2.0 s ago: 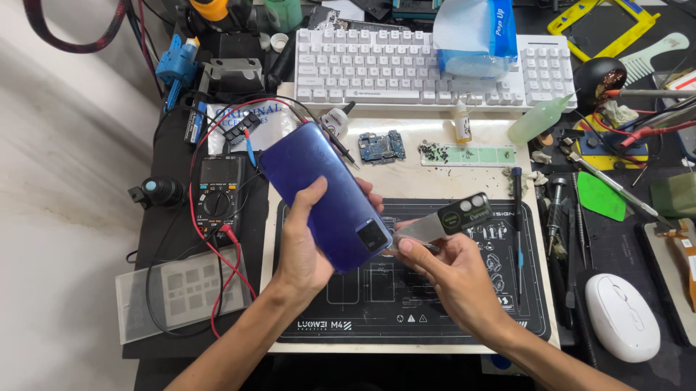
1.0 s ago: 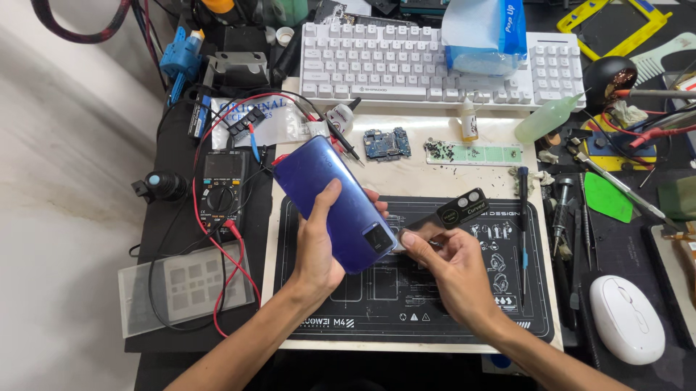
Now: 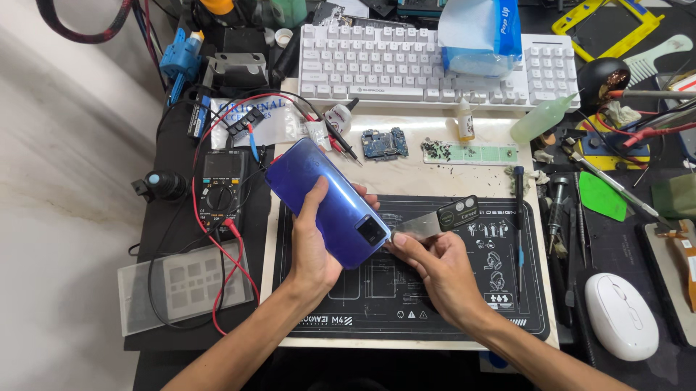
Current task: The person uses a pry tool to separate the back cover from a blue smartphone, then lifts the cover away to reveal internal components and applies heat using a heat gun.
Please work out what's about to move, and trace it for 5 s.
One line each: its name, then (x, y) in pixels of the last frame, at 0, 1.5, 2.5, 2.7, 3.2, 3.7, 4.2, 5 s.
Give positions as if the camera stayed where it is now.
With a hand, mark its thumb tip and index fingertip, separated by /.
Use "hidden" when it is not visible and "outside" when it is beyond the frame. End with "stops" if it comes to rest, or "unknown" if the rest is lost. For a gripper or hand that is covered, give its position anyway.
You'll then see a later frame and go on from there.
flat metal pry tool with black handle: (435, 222) (453, 213) (437, 234) (438, 236) (437, 237) (438, 232) (439, 233) (434, 230)
left hand: (319, 181)/(353, 187) (326, 184)/(350, 183) (320, 182)/(344, 183) (324, 185)/(337, 164) (336, 186)/(351, 173) (339, 191)/(350, 174) (339, 191)/(353, 186) (352, 199)/(366, 198)
right hand: (401, 239)/(390, 238) (418, 228)/(415, 229) (400, 240)/(399, 235) (398, 239)/(394, 238) (398, 242)/(391, 237) (399, 237)/(394, 231) (400, 237)/(396, 228) (392, 247)/(390, 241)

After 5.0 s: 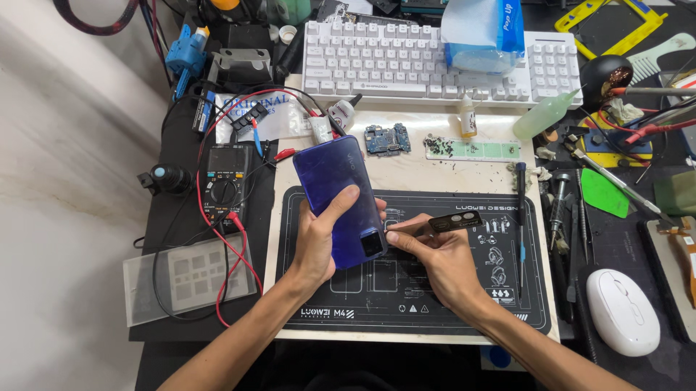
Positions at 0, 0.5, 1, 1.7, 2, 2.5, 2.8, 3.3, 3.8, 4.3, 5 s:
blue smartphone: (339, 202) (330, 199) (325, 198) (327, 202) (328, 202) (332, 205) (334, 207) (343, 212) (351, 214) (345, 205) (401, 198)
flat metal pry tool with black handle: (435, 225) (437, 212) (434, 230) (434, 229) (434, 228) (434, 228) (433, 229) (434, 225) (444, 223) (448, 234) (504, 218)
left hand: (354, 192)/(368, 192) (336, 184)/(353, 180) (322, 177)/(339, 169) (328, 186)/(332, 165) (329, 183)/(341, 174) (335, 188)/(338, 164) (336, 190)/(338, 163) (350, 196)/(355, 169) (360, 204)/(366, 176) (337, 189)/(332, 171) (402, 254)/(406, 245)
right hand: (394, 241)/(391, 236) (402, 227)/(393, 224) (400, 227)/(403, 229) (403, 226)/(395, 225) (402, 223)/(396, 225) (403, 224)/(397, 220) (402, 224)/(395, 221) (402, 226)/(393, 223) (408, 235)/(400, 235) (403, 235)/(407, 242) (450, 220)/(448, 213)

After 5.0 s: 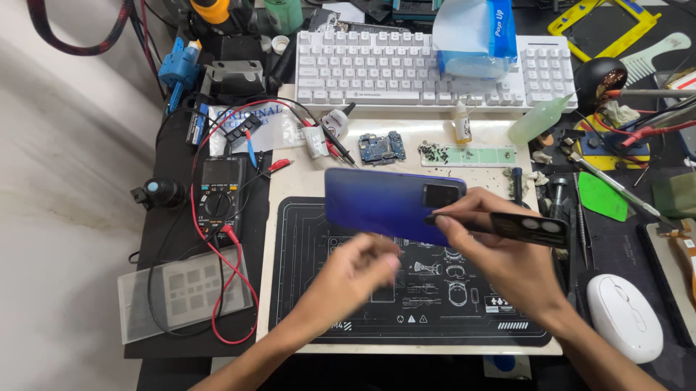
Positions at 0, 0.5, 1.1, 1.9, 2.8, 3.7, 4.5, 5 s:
blue smartphone: (395, 205) (422, 232) (416, 231) (392, 225) (347, 204) (335, 192) (338, 194) (347, 192)
flat metal pry tool with black handle: (498, 225) (508, 283) (532, 257) (520, 255) (453, 242) (440, 255) (434, 260) (433, 253)
left hand: (397, 262)/(401, 252) (454, 263)/(428, 204) (451, 266)/(403, 205) (426, 241)/(383, 194) (338, 181)/(330, 170) (353, 190)/(315, 158) (362, 200)/(330, 163) (385, 201)/(360, 166)
right hand: (444, 227)/(442, 220) (447, 267)/(445, 241) (463, 247)/(454, 233) (457, 236)/(453, 221) (408, 243)/(405, 226) (398, 247)/(396, 237) (396, 245)/(393, 231) (402, 245)/(401, 227)

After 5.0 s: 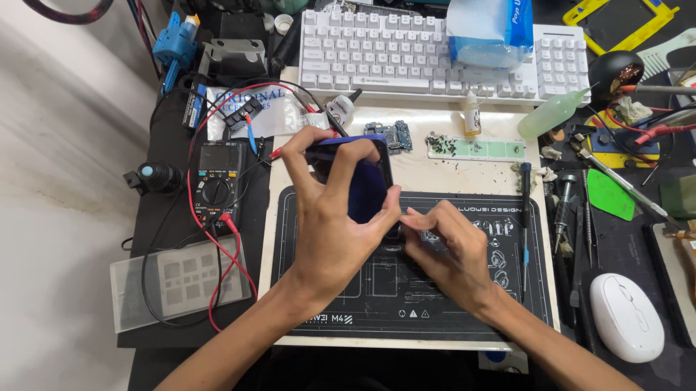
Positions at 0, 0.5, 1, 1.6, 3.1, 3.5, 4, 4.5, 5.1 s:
blue smartphone: (357, 182) (361, 175) (348, 179) (338, 203) (346, 199) (343, 198) (353, 202) (339, 193) (324, 193)
flat metal pry tool with black handle: (440, 248) (456, 235) (477, 227) (470, 253) (459, 230) (465, 241) (451, 238) (441, 220) (431, 242)
left hand: (396, 193)/(372, 155) (402, 193)/(317, 119) (343, 160)/(354, 139) (333, 179)/(374, 187) (298, 155)/(383, 193) (301, 160)/(384, 191) (312, 156)/(387, 195) (291, 152)/(362, 147) (301, 165)/(342, 143)
right hand: (409, 238)/(408, 220) (413, 232)/(417, 224) (425, 228)/(429, 234) (418, 255)/(417, 245) (414, 250)/(408, 255) (414, 249)/(411, 252) (401, 259)/(405, 266) (411, 236)/(410, 240) (396, 235)/(397, 248)

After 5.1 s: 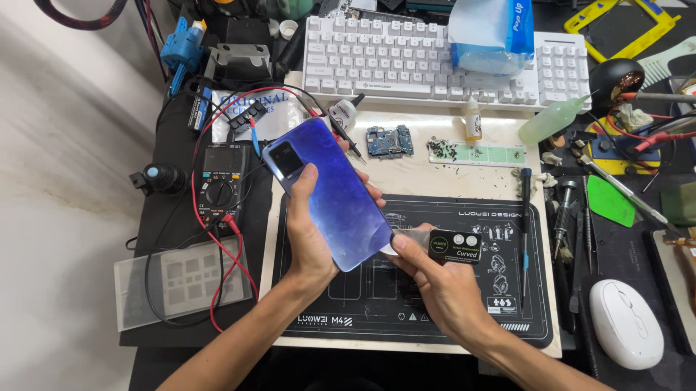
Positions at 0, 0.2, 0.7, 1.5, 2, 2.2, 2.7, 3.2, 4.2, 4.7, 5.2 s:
blue smartphone: (327, 194) (325, 195) (324, 201) (375, 193) (436, 218) (438, 229) (424, 230) (417, 226) (438, 231) (429, 223) (412, 219)
flat metal pry tool with black handle: (432, 244) (421, 259) (420, 260) (491, 203) (557, 190) (543, 222) (547, 266) (551, 276) (558, 258) (556, 255) (540, 265)
left hand: (305, 167)/(345, 146) (301, 171)/(336, 148) (294, 182)/(334, 153) (315, 166)/(328, 162) (436, 260)/(416, 181) (466, 273)/(459, 191) (468, 270)/(462, 223) (463, 265)/(450, 217) (471, 269)/(443, 194) (462, 259)/(426, 181) (446, 250)/(400, 175)
right hand: (398, 237)/(399, 250) (392, 249)/(388, 252) (390, 252)/(381, 255) (452, 207)/(449, 209) (500, 216)/(501, 188) (481, 243)/(482, 228) (485, 253)/(490, 245) (491, 260)/(500, 254) (490, 253)/(500, 236) (484, 244)/(496, 238) (470, 248)/(479, 242)

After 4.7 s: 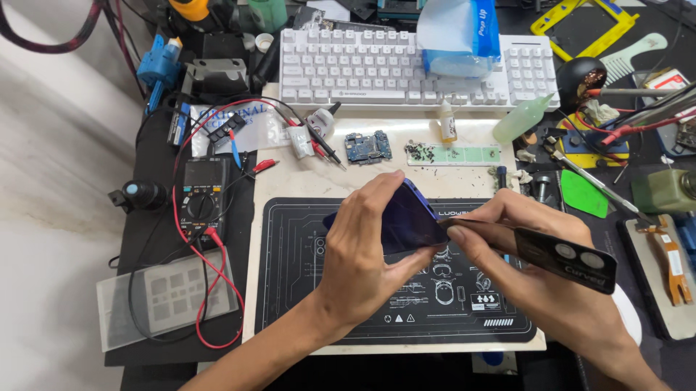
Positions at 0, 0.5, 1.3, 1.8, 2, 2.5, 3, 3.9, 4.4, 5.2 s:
blue smartphone: (402, 219) (384, 217) (350, 208) (341, 217) (338, 215) (341, 215) (344, 215) (351, 214) (346, 215) (345, 214)
flat metal pry tool with black handle: (524, 244) (510, 255) (460, 259) (440, 284) (438, 277) (427, 283) (421, 285) (414, 286) (409, 280) (417, 250)
left hand: (437, 254)/(396, 179) (421, 246)/(369, 173) (366, 236)/(389, 212) (348, 248)/(374, 229) (351, 243)/(372, 228) (381, 245)/(373, 228) (375, 246)/(376, 225) (352, 260)/(377, 220) (338, 277)/(375, 218) (329, 283)/(376, 217)
right hand: (456, 238)/(468, 231) (443, 242)/(451, 236) (405, 237)/(409, 219) (390, 252)/(390, 234) (390, 253)/(392, 244) (381, 258)/(388, 252) (379, 263)/(385, 255) (378, 261)/(383, 252) (373, 262)/(382, 257) (404, 290)/(420, 275)

